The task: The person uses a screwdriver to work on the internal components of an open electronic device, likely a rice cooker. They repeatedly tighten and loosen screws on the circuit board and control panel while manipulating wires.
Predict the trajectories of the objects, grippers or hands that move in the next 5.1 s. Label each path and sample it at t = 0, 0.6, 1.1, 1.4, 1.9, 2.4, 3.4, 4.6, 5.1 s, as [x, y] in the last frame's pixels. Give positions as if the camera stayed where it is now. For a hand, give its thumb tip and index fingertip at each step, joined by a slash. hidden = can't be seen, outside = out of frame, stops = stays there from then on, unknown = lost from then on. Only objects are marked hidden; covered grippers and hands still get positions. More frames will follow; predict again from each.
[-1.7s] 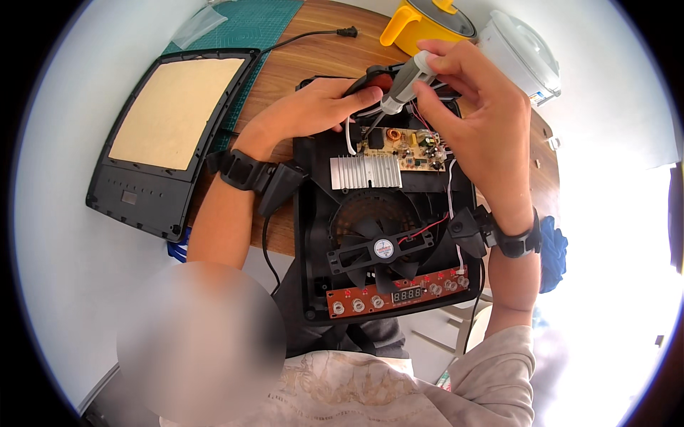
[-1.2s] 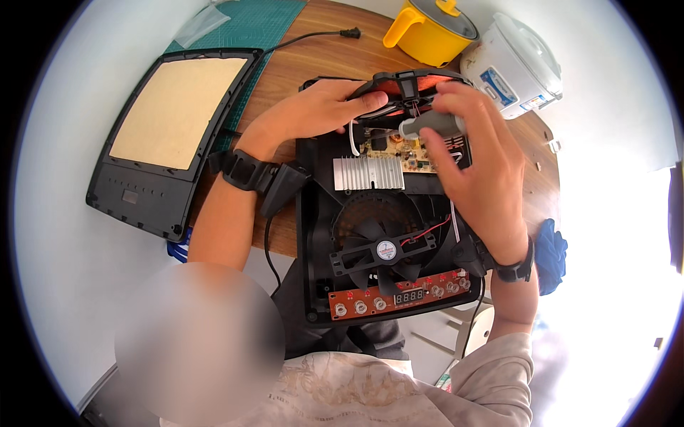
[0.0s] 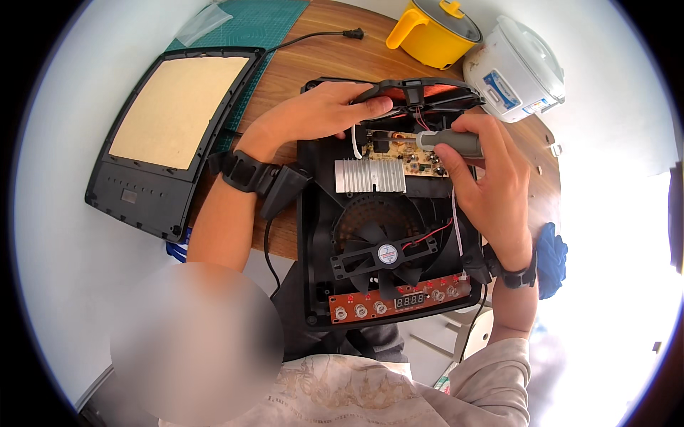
grey-handled screwdriver: [435, 141] [423, 133] [425, 128] [427, 126] [437, 133] [442, 142] stops
right hand: [443, 146]/[458, 128] [426, 134]/[444, 114] [433, 126]/[442, 105] [445, 129]/[446, 110] [460, 139]/[464, 123] [460, 139]/[473, 133] [450, 138]/[468, 135] [458, 149]/[457, 137] [457, 130]/[463, 125]

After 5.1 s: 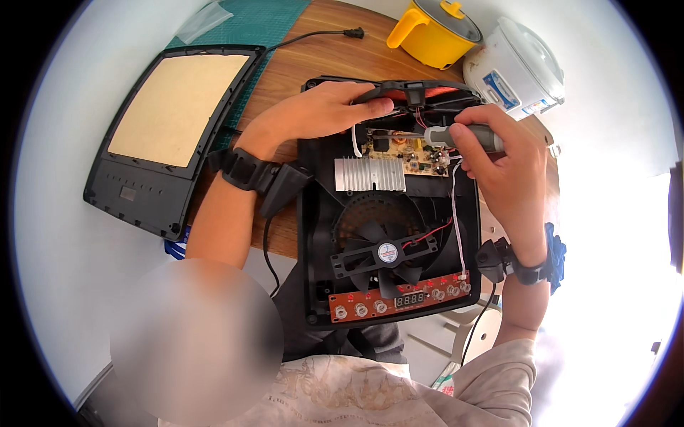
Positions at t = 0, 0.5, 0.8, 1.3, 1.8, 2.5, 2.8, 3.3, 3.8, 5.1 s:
grey-handled screwdriver: [440, 137] [437, 136] [436, 137] [433, 140] [434, 142] [435, 141] [431, 144] [431, 131] [419, 122] [438, 147]
right hand: [458, 129]/[465, 124] [451, 128]/[463, 128] [451, 127]/[463, 126] [448, 130]/[459, 127] [449, 134]/[457, 131] [449, 135]/[459, 132] [445, 140]/[454, 135] [439, 125]/[454, 115] [416, 110]/[448, 98] [455, 155]/[461, 137]

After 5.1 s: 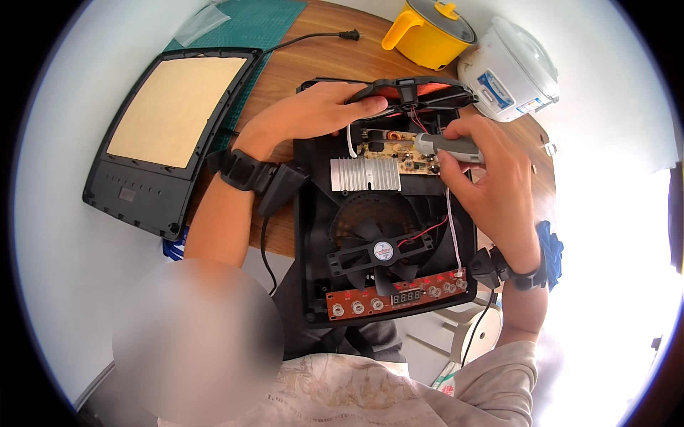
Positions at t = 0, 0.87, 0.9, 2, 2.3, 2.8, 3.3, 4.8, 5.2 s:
grey-handled screwdriver: [431, 145] [423, 148] [425, 148] [436, 147] [434, 146] [422, 131] [414, 123] [411, 115] [405, 111]
left hand: [386, 103]/[357, 115] [380, 114]/[359, 114] [380, 113]/[360, 113] [355, 129]/[360, 93] [355, 131]/[363, 95] [357, 125]/[362, 96] [362, 123]/[365, 104] [366, 118]/[356, 111] [362, 118]/[362, 109]
right hand: [448, 154]/[453, 136] [436, 160]/[437, 144] [437, 160]/[438, 145] [453, 158]/[459, 141] [452, 157]/[456, 140] [424, 134]/[440, 113] [412, 117]/[445, 106] [413, 106]/[439, 86] [407, 103]/[424, 78]

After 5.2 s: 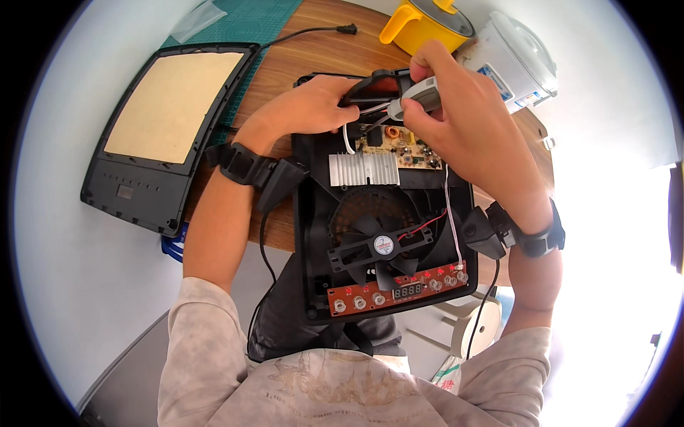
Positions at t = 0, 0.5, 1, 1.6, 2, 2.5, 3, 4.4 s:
grey-handled screwdriver: [404, 105] [413, 101] [414, 99] [405, 96] [403, 103] [405, 112] [428, 113] [424, 114]
right hand: [406, 96]/[423, 72] [409, 76]/[445, 66] [408, 85]/[443, 70] [416, 86]/[423, 57] [407, 108]/[417, 74] [411, 110]/[421, 91] [438, 113]/[452, 93] [434, 115]/[449, 92]

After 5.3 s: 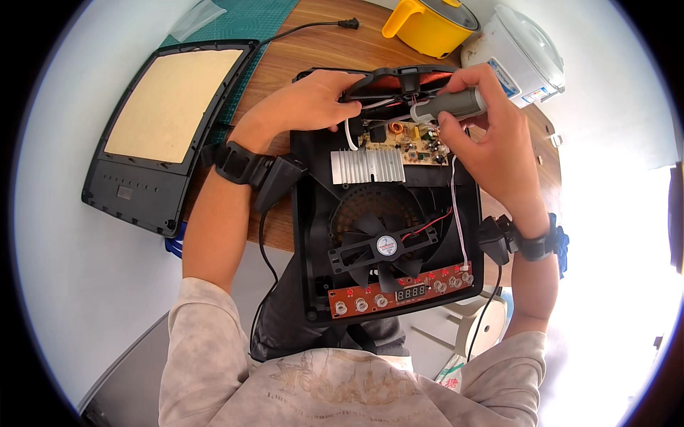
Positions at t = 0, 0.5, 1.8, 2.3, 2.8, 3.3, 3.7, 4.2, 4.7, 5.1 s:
grey-handled screwdriver: [430, 110] [432, 116] [425, 125] [427, 149] [418, 161] [421, 167] [438, 149] [421, 141] [423, 138] [444, 136]
left hand: [361, 107]/[362, 93] [360, 106]/[361, 94] [366, 109]/[357, 100] stops
right hand: [439, 112]/[454, 91] [448, 118]/[460, 91] [438, 126]/[447, 106] [438, 165]/[444, 149] [429, 187]/[432, 173] [435, 190]/[437, 176] [455, 165]/[460, 148] [436, 154]/[434, 136] [441, 151]/[441, 132] [463, 151]/[466, 133]

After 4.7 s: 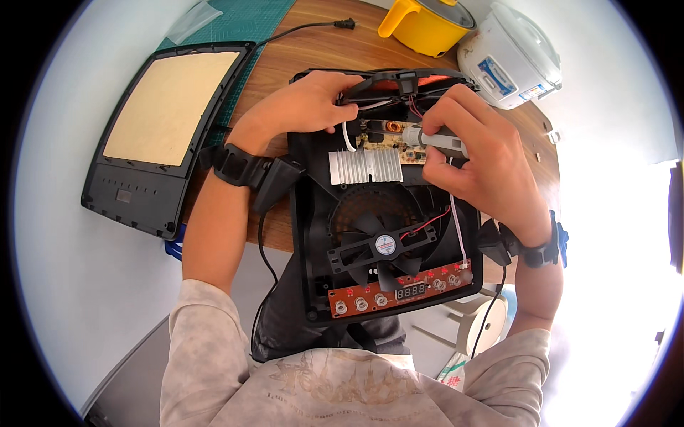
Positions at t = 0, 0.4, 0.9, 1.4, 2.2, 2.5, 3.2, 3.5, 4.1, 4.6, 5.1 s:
grey-handled screwdriver: [420, 138] [441, 135] [501, 171] [519, 242] [456, 300] [447, 303] [439, 298] [436, 298] [439, 297] [435, 296] [432, 297]
copper induction coil in black frame: [406, 85] [405, 85] [404, 85] [395, 85] [435, 108] stops
small metal screw: hidden hidden [424, 137] [465, 187] [383, 290] [371, 295] [359, 299] [361, 298] stops
left hand: [359, 108]/[349, 102] [358, 107]/[351, 98] [356, 108]/[356, 88] [347, 113]/[339, 90] [376, 307]/[387, 279] [360, 299]/[365, 287] [356, 307]/[353, 290] [356, 304]/[353, 291] [362, 306]/[361, 292] [360, 303]/[363, 290] [358, 306]/[359, 301]
right hand: [438, 150]/[438, 131] [460, 150]/[463, 132] [521, 187]/[532, 176] [538, 257]/[542, 249] [487, 310]/[489, 298] [479, 312]/[479, 297] [484, 296]/[473, 289] [482, 295]/[470, 289] [486, 293]/[473, 287] [481, 293]/[470, 288] [479, 291]/[466, 287]

